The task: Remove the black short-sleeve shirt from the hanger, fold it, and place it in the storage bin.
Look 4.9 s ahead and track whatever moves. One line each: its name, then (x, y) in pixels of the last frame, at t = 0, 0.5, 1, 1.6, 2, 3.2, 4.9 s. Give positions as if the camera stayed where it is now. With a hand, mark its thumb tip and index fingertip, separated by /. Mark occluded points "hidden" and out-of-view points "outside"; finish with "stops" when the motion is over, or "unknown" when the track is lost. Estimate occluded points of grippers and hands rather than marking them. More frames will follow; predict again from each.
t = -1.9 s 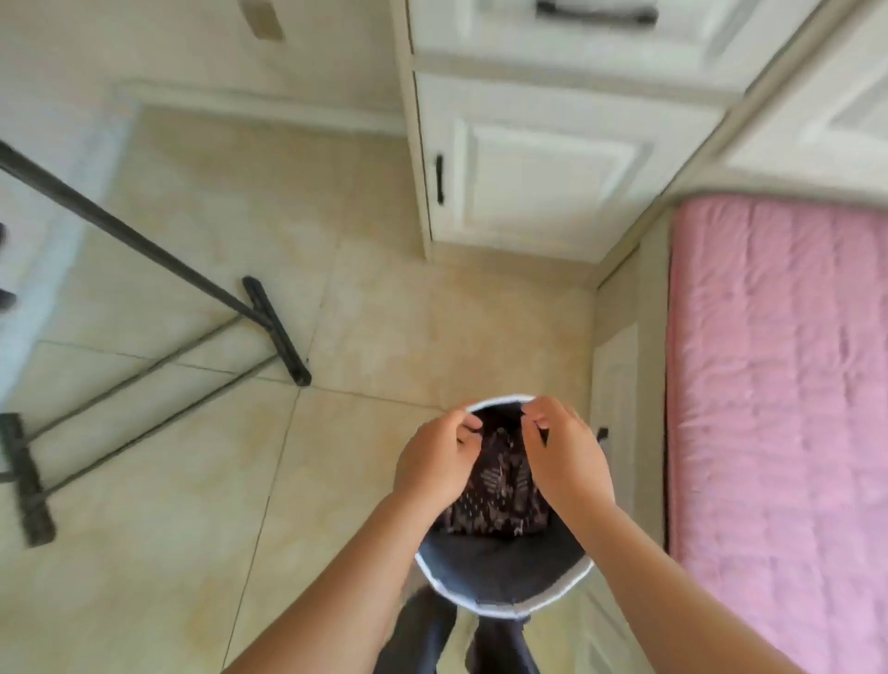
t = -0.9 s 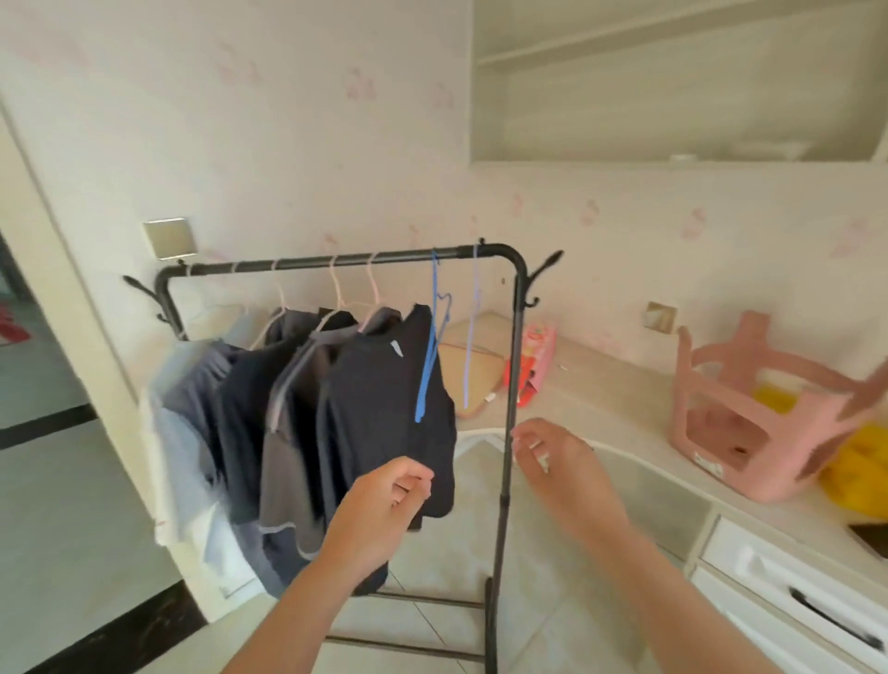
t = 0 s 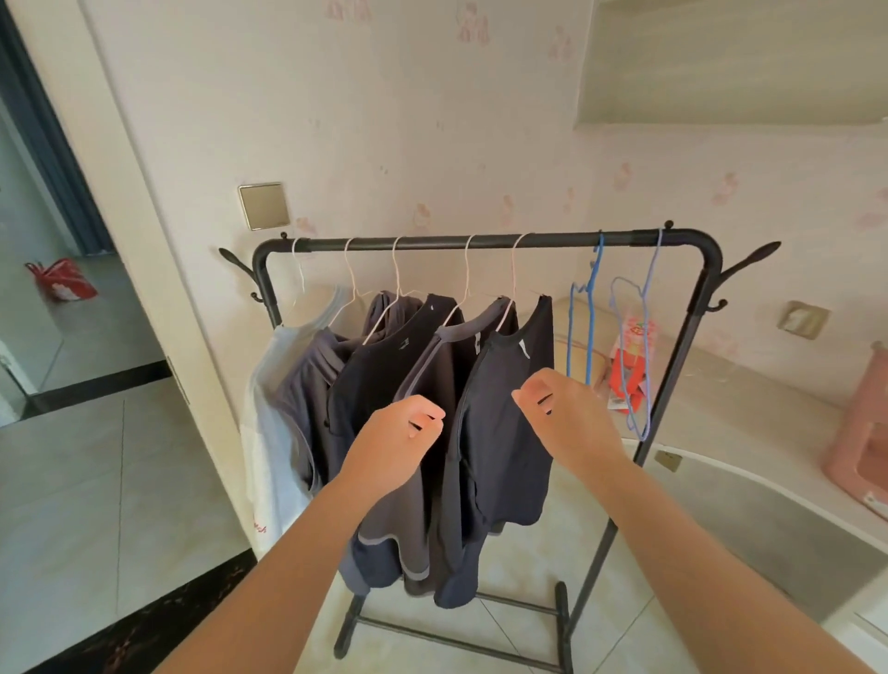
black short-sleeve shirt: (497, 445) (504, 444) (497, 462) (567, 511) (591, 562) (605, 566) (461, 491)
pink wire hanger: (512, 303) (510, 311) (531, 294) (561, 328) (602, 392) (684, 419) (535, 319)
left hand: (437, 418)/(446, 414) (483, 387)/(485, 376) (507, 383)/(514, 360) (515, 371)/(525, 360) (540, 380)/(545, 358) (534, 386)/(528, 405) (462, 360)/(463, 376)
right hand: (517, 389)/(524, 397) (482, 327)/(502, 313) (523, 295)/(522, 292) (551, 313)/(569, 337) (613, 377)/(632, 413) (758, 465)/(755, 506) (538, 307)/(542, 305)

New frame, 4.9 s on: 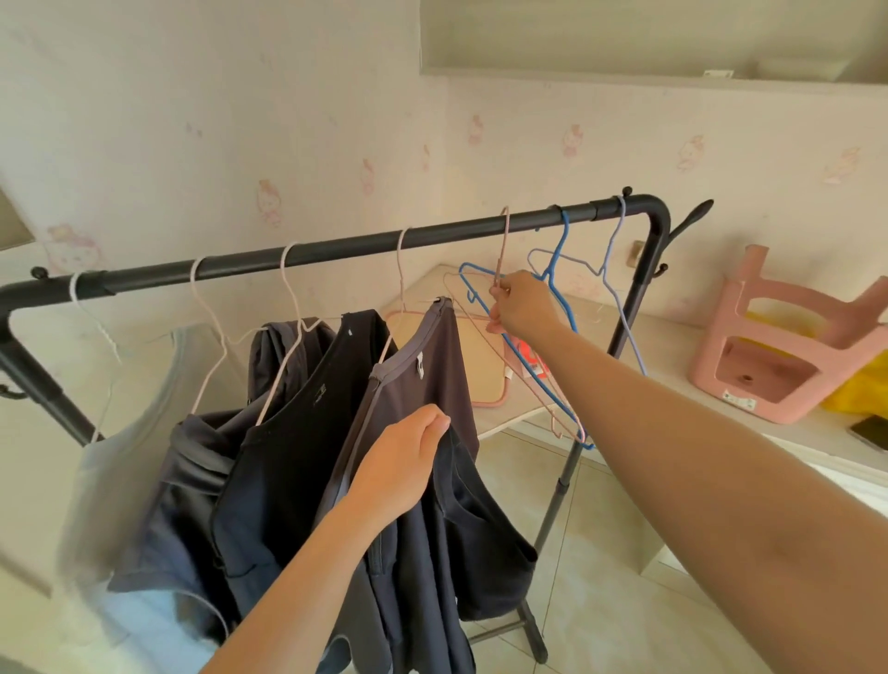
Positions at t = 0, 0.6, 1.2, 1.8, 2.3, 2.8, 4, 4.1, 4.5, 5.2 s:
black short-sleeve shirt: (444, 549) (490, 595) outside hidden hidden hidden hidden hidden hidden hidden
left hand: (442, 414)/(448, 434) (555, 469)/(528, 495) outside unknown
right hand: (496, 309)/(495, 304) (545, 419)/(549, 386) outside unknown

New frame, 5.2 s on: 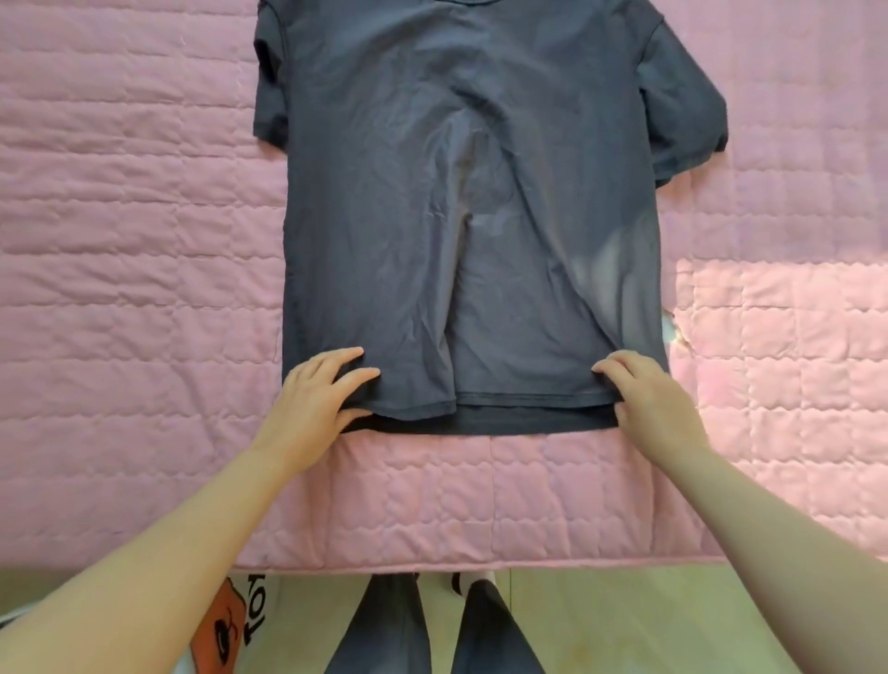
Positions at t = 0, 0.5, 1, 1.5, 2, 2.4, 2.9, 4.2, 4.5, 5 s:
black short-sleeve shirt: (472, 208) (484, 240) (472, 246) (478, 287) (486, 301) (486, 301) (473, 280) (431, 273) (452, 288) (423, 271)
left hand: (356, 419)/(368, 375) (228, 451)/(260, 437) (215, 476)/(226, 450) (249, 539)/(279, 533) (261, 318)/(269, 300) (264, 198)/(261, 175) (260, 157)/(263, 154) (204, 218)/(221, 209) (230, 246)/(278, 223) (165, 168)/(159, 173)
right hand: (633, 411)/(601, 379) (730, 434)/(707, 416) (700, 457)/(676, 436) (721, 484)/(690, 486) (528, 322)/(496, 323) (376, 193)/(354, 171) (316, 190)/(323, 116) (184, 59)/(188, 73) (256, 161)/(241, 170) (188, 98)/(148, 54)

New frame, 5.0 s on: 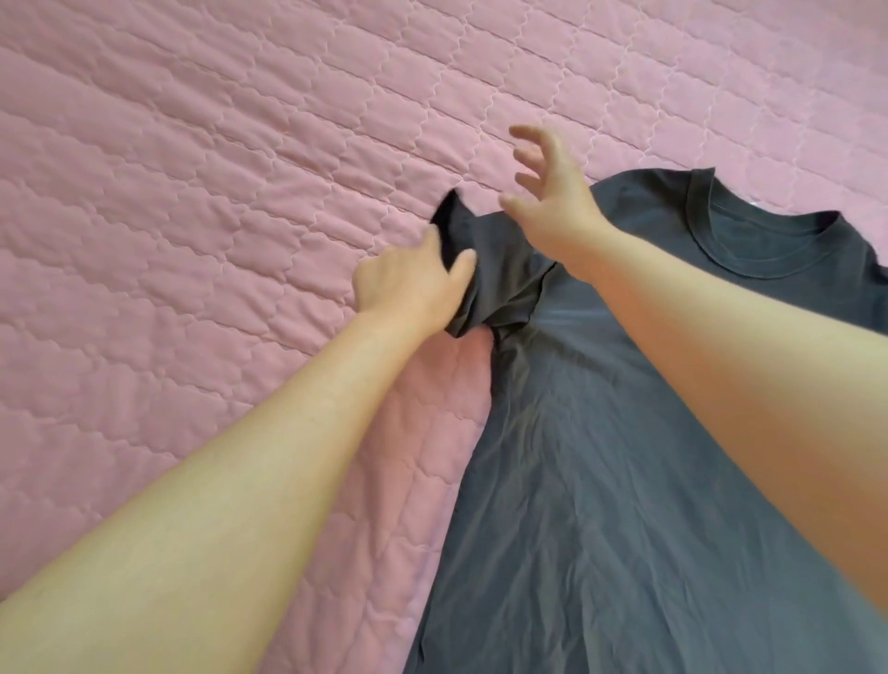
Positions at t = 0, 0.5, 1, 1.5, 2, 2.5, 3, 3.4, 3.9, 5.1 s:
black short-sleeve shirt: (687, 466) (685, 456) (684, 439) (683, 459) (694, 442) (705, 436) (709, 483) (707, 475) (716, 480) (702, 475)
left hand: (456, 252)/(428, 243) (446, 248)/(415, 194) (426, 173)/(418, 184) (480, 302)/(448, 293) (429, 273)/(396, 265) (512, 231)/(503, 208) (589, 395)/(602, 332) (616, 231)/(675, 191) (650, 177)/(634, 175) (643, 441)/(683, 385)
right hand: (515, 195)/(502, 142) (605, 244)/(573, 195) (626, 174)/(620, 171) (553, 278)/(581, 238) (524, 332)/(551, 277) (483, 291)/(520, 233) (698, 336)/(709, 334) (689, 363)/(691, 347) (764, 348)/(758, 364) (797, 385)/(769, 385)

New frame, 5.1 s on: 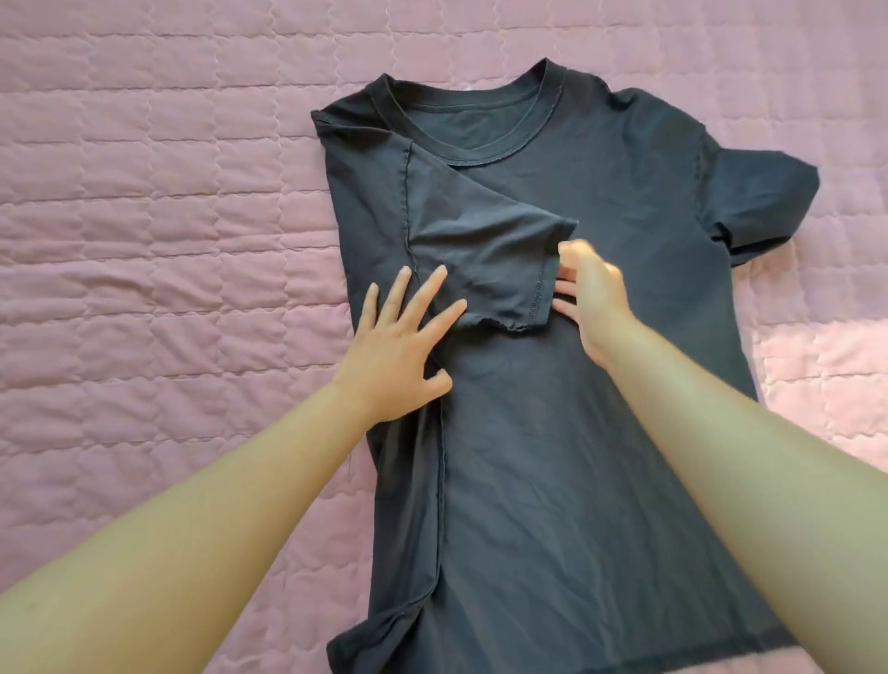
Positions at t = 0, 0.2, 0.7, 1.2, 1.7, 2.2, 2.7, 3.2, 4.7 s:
black short-sleeve shirt: (555, 368) (551, 364) (564, 344) (573, 383) (569, 419) (568, 402) (562, 388) (563, 380) (580, 366)
left hand: (443, 372)/(460, 300) (430, 371)/(446, 293) (445, 542)/(423, 480) outside/(415, 661) outside (435, 666)/(424, 651) outside outside (667, 278)/(663, 177)
right hand: (554, 251)/(541, 261) (543, 225)/(566, 224) (509, 374)/(516, 375) (427, 579)/(457, 591) outside (446, 556)/(456, 536) (645, 562)/(662, 550) (754, 589)/(775, 585) (844, 136)/(873, 130)

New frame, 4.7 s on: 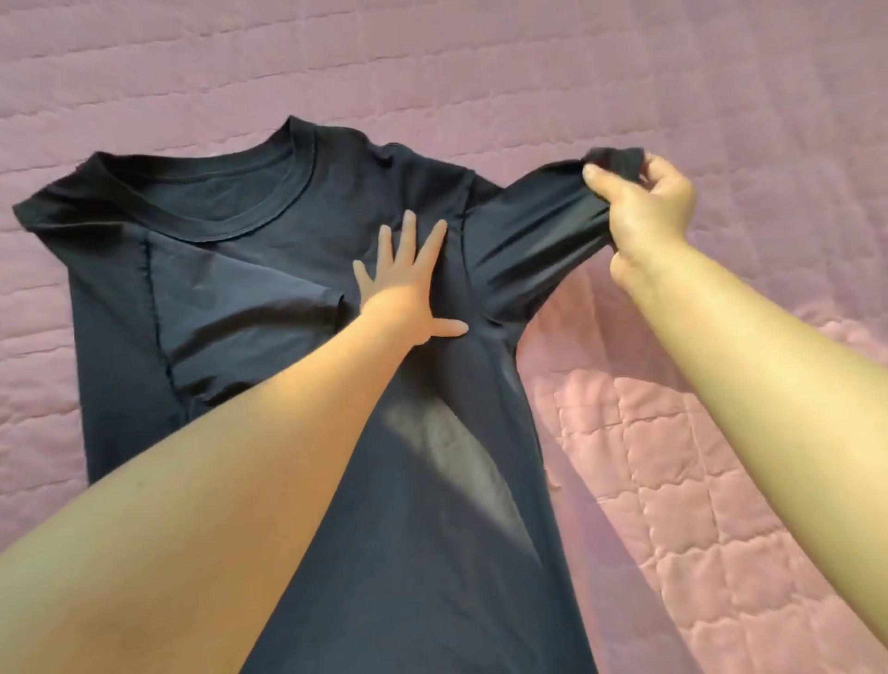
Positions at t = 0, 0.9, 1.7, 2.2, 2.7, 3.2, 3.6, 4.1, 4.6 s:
black short-sleeve shirt: (347, 445) (337, 456) (318, 450) (286, 428) (273, 431) (274, 451) (266, 471) (236, 509) (258, 488)
left hand: (461, 327)/(440, 220) (465, 225)/(471, 188) (329, 268)/(305, 286) (222, 277)/(219, 290) (211, 303)/(178, 292) (373, 568)/(384, 562) outside/(397, 661) outside outside
right hand: (584, 169)/(607, 162) (573, 289)/(587, 290) (355, 340)/(350, 295) (387, 205)/(372, 174) (355, 278)/(347, 217) (397, 580)/(403, 538) (387, 663)/(401, 645) outside outside/(415, 670)

